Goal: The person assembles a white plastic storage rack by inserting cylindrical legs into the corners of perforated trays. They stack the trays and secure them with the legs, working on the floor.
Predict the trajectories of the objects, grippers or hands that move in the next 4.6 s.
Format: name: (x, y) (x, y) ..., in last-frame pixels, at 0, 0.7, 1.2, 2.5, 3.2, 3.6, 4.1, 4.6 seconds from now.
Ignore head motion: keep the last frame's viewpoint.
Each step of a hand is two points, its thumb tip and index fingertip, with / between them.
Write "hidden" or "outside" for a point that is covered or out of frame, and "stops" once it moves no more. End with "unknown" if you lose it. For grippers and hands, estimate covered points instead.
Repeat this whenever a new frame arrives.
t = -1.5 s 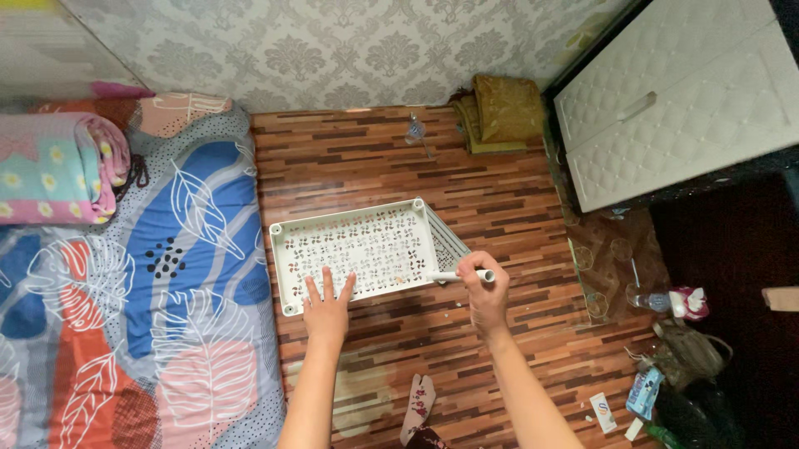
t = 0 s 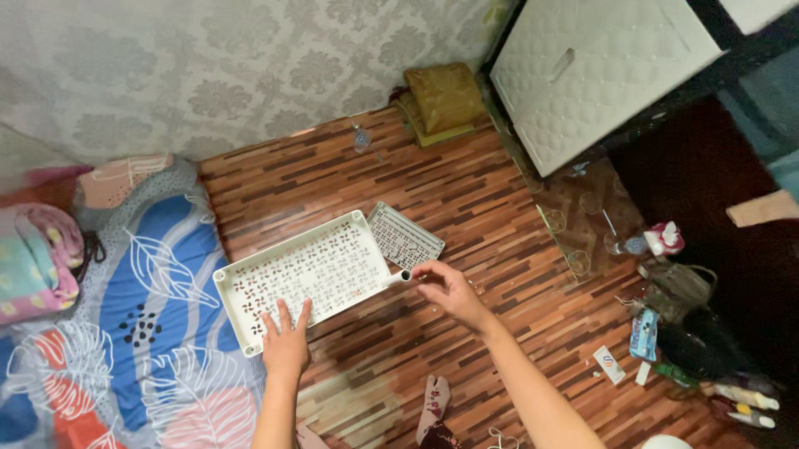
white plastic tiered storage rack: (303, 279) (303, 279) (303, 279) (303, 279) (303, 279) (303, 279) (321, 266) (308, 266)
white cylindrical plastic leg: (397, 278) (397, 278) (397, 278) (397, 278) (397, 278) (397, 278) (405, 256) (381, 212)
white cylindrical plastic leg: hidden hidden hidden (472, 258) (476, 254) (436, 284) (396, 272) (377, 230)
left hand: (293, 341)/(307, 300) (396, 355)/(406, 325) (401, 309)/(403, 295) (459, 274)/(465, 252) (442, 280)/(442, 255) (336, 313)/(332, 297) (273, 339)/(277, 316) (290, 346)/(291, 342)
right hand: (422, 289)/(415, 276) (464, 299)/(463, 298) (438, 275)/(434, 273) (501, 257)/(504, 256) (489, 245)/(488, 244) (439, 281)/(439, 275) (393, 276)/(391, 269) (375, 229)/(376, 224)

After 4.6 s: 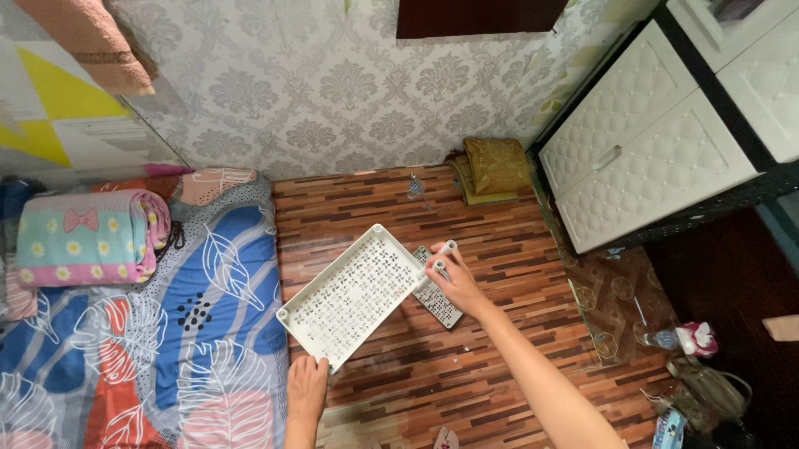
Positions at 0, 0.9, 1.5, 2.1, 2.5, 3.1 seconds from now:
white cylindrical plastic leg: (437, 258) (399, 207) stops
white cylindrical plastic leg: (429, 274) (418, 296) (433, 345) (424, 356) (416, 361) (411, 368)
left hand: (320, 372)/(321, 368) (371, 361)/(373, 360) (373, 365)/(377, 358) (341, 373)/(355, 350) stops
right hand: (428, 273)/(429, 269) (425, 287)/(425, 285) (439, 348)/(439, 340) (428, 359)/(429, 352) (411, 365)/(416, 355) (407, 375)/(413, 365)

